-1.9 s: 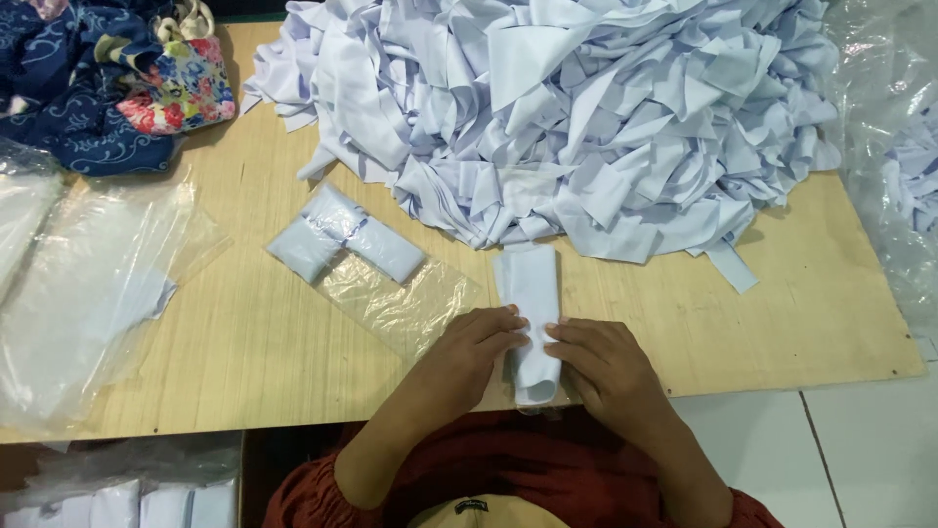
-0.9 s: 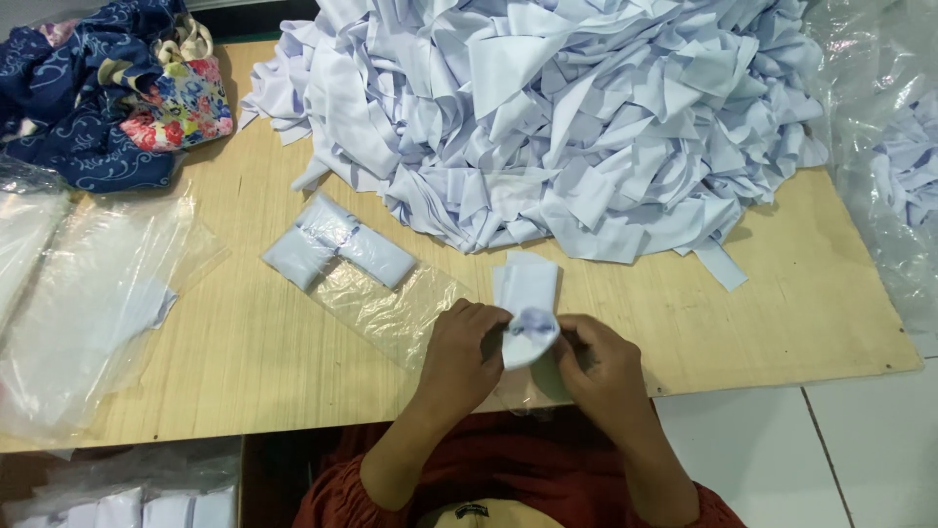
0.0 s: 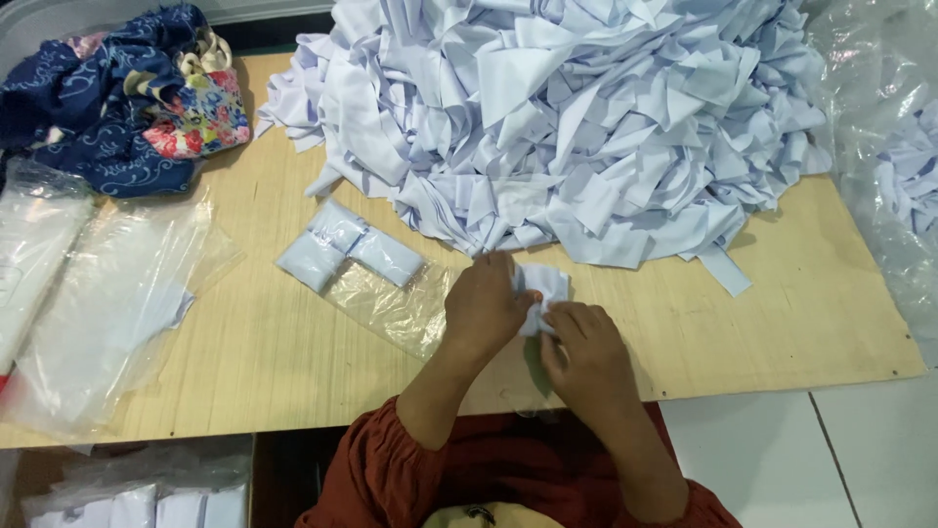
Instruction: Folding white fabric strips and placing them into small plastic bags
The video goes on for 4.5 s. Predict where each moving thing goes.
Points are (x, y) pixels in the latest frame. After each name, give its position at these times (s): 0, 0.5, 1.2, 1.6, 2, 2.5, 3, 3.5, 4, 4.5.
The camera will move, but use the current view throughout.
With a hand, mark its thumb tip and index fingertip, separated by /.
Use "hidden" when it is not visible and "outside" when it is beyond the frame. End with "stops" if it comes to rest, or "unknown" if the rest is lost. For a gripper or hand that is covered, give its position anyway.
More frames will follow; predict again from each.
folded white fabric strip: (542, 296) (559, 296) (547, 270) (557, 285) (567, 290) (570, 286) (544, 290) (522, 300) (519, 303) (497, 352)
small clear plastic bag with folded fabric: (380, 279) (380, 279) (380, 279) (380, 279) (380, 279) (380, 279) (380, 279) (380, 279) (377, 279) (400, 298)
left hand: (535, 293)/(507, 273) (549, 299)/(538, 289) (542, 264)/(543, 276) (538, 276)/(550, 268) (542, 281)/(555, 278) (561, 290)/(562, 276) (529, 282)/(528, 274) (470, 281)/(469, 269) (425, 333)/(418, 334) (444, 355)/(445, 349)
right hand: (548, 332)/(545, 321) (577, 308)/(599, 273) (553, 298)/(542, 299) (588, 292)/(590, 264) (573, 297)/(579, 281) (579, 298)/(599, 277) (534, 309)/(546, 287) (524, 322)/(526, 303) (526, 325)/(525, 307) (512, 370)/(500, 351)

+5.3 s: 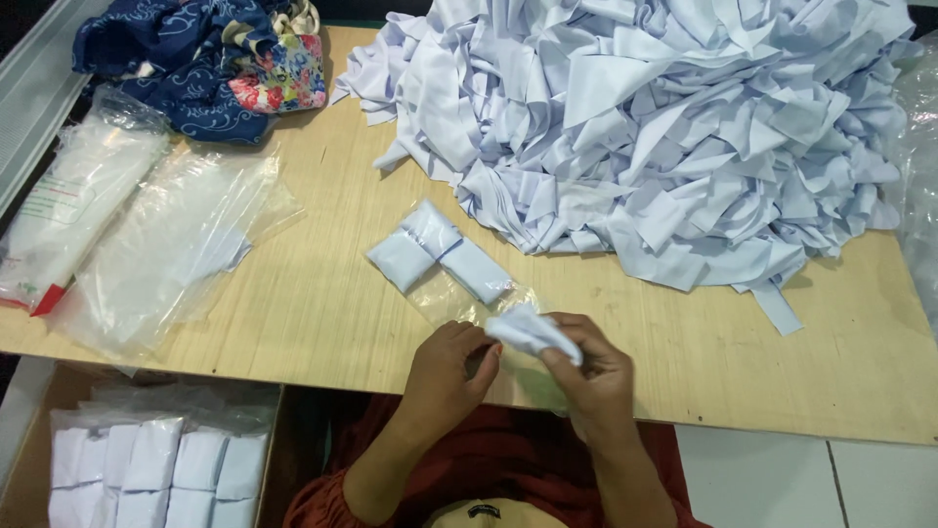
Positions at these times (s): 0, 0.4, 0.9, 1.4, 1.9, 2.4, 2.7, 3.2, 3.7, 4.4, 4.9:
folded white fabric strip: (533, 333) (514, 356) (476, 349) (455, 358) (433, 345) (422, 339) (414, 330) (405, 331) (436, 341) (559, 323) (624, 343)
small clear plastic bag with folded fabric: (457, 285) (455, 285) (447, 298) (433, 293) (420, 290) (416, 282) (415, 280) (404, 284) (411, 286) (421, 279) (421, 269)
left hand: (497, 350)/(497, 353) (493, 339)/(495, 333) (445, 377)/(445, 348) (447, 395)/(438, 365) (452, 389)/(440, 368) (427, 379)/(424, 375) (422, 386)/(427, 384) (418, 386)/(424, 376) (430, 384)/(428, 374) (529, 352)/(536, 345) (568, 328)/(581, 299)
right hand: (541, 351)/(539, 336) (515, 374)/(513, 349) (479, 372)/(479, 347) (476, 400)/(449, 357) (456, 387)/(437, 366) (464, 370)/(437, 349) (438, 357)/(442, 368) (437, 357)/(422, 345) (464, 375)/(449, 357) (553, 349)/(575, 324) (693, 352)/(704, 322)

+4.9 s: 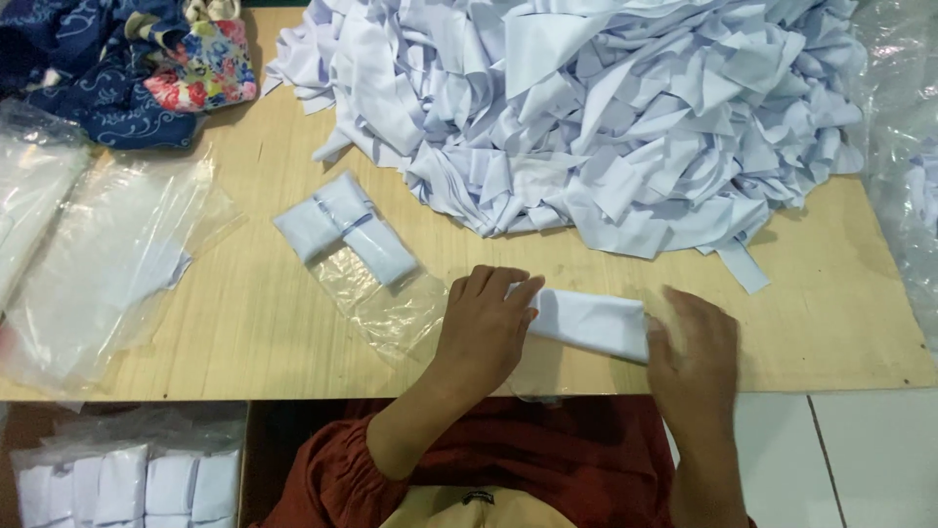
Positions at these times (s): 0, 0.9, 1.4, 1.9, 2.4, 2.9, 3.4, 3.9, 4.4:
folded white fabric strip: (586, 321) (576, 348) (580, 349) (573, 357) (568, 367) (572, 368) (581, 324) (562, 312) (573, 345)
left hand: (529, 312)/(539, 281) (523, 379)/(524, 379) (543, 374)/(539, 363) (539, 318)/(539, 307) (534, 325)/(544, 325) (545, 330)/(547, 311) (548, 328)/(545, 330) (541, 304)/(533, 317) (540, 363)/(563, 356)
right hand: (656, 323)/(665, 292) (602, 411)/(596, 404) (626, 372)/(615, 359) (614, 328)/(612, 319) (614, 356)/(607, 351) (608, 343)/(610, 339) (622, 334)/(615, 334) (594, 365)/(593, 357) (610, 400)/(581, 387)

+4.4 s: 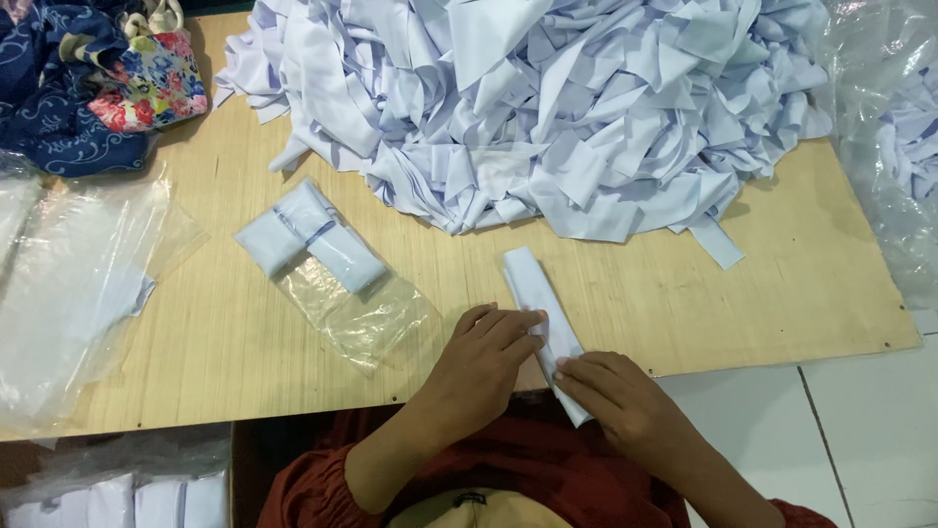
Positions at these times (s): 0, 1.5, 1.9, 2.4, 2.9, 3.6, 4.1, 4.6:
folded white fabric strip: (548, 331) (500, 300) (461, 346) (433, 409) (467, 352) (424, 357) (340, 344) (339, 352)
small clear plastic bag with folded fabric: (336, 273) (336, 273) (336, 273) (336, 273) (326, 264) (337, 295) (313, 290) (314, 298)
left hand: (517, 353)/(539, 344) (514, 323)/(504, 299) (471, 357)/(474, 335) (418, 403)/(408, 407) (370, 335)/(345, 323) (380, 351)/(382, 350) (325, 381)/(324, 358) (367, 393)/(348, 382)
right hand: (589, 384)/(559, 374) (509, 330)/(536, 251) (485, 369)/(483, 337) (447, 417)/(444, 388) (477, 361)/(478, 340) (438, 371)/(426, 346) (344, 362)/(349, 357) (374, 382)/(360, 369)

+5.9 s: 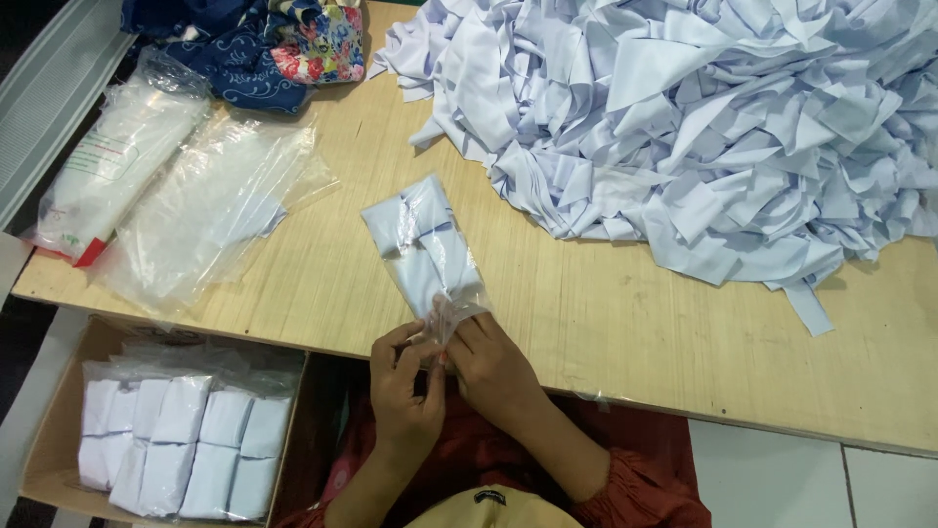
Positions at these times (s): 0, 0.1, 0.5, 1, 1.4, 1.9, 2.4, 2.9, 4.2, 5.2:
folded white fabric strip: (418, 279) (417, 274) (412, 262) (411, 262) (472, 300) (503, 284) (531, 174) (527, 185) (527, 194) (539, 195)
small clear plastic bag with folded fabric: (427, 257) (426, 253) (424, 255) (423, 253) (442, 280) (473, 287) (509, 191) (510, 205) (511, 215) (522, 211)
left hand: (437, 357)/(441, 347) (439, 357)/(441, 353) (434, 318)/(441, 280) (438, 321)/(442, 281) (463, 283)/(469, 275) (496, 264)/(488, 242) (516, 156)/(503, 148) (509, 152)/(498, 151) (473, 126)/(466, 125) (476, 147)/(487, 124)
right hand: (449, 340)/(440, 331) (448, 348)/(439, 331) (448, 344)/(447, 339) (443, 346)/(443, 300) (536, 291)/(536, 300) (566, 190)/(547, 175) (527, 149)/(528, 144) (525, 170)/(522, 156) (547, 127)/(550, 119) (560, 127)/(556, 114)

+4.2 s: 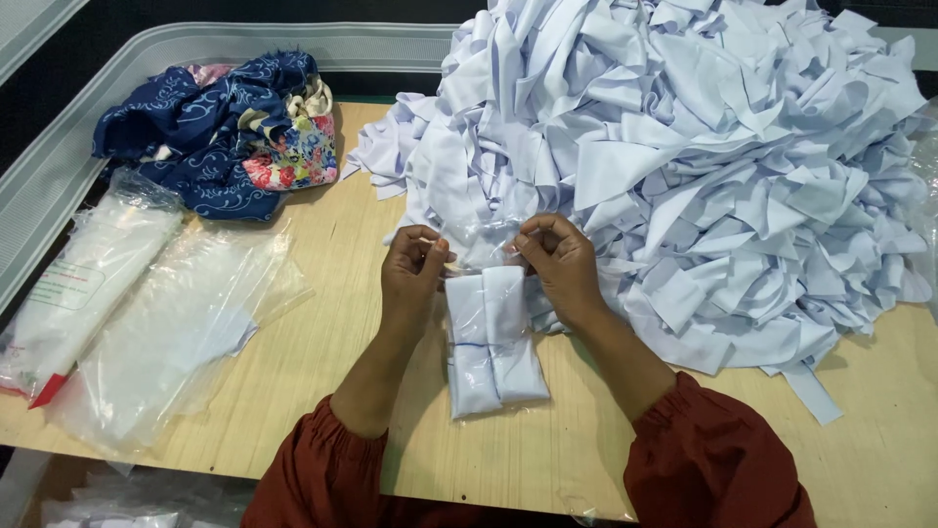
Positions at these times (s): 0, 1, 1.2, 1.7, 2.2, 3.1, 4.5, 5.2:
folded white fabric strip: (504, 304) (517, 300) (511, 298) (513, 297) (505, 281) (522, 266) hidden hidden
small clear plastic bag with folded fabric: (491, 323) (502, 315) (497, 319) (500, 318) (489, 306) (506, 282) outside outside
left hand: (443, 240)/(436, 238) (449, 255)/(458, 233) (444, 256)/(460, 257) (436, 237)/(460, 237) (484, 281)/(458, 232) (485, 276)/(483, 265) outside outside
right hand: (518, 235)/(521, 227) (533, 232)/(527, 218) (540, 224)/(520, 226) (511, 254)/(513, 256) (500, 300)/(502, 248) (512, 248)/(521, 226) outside outside/(147, 509)

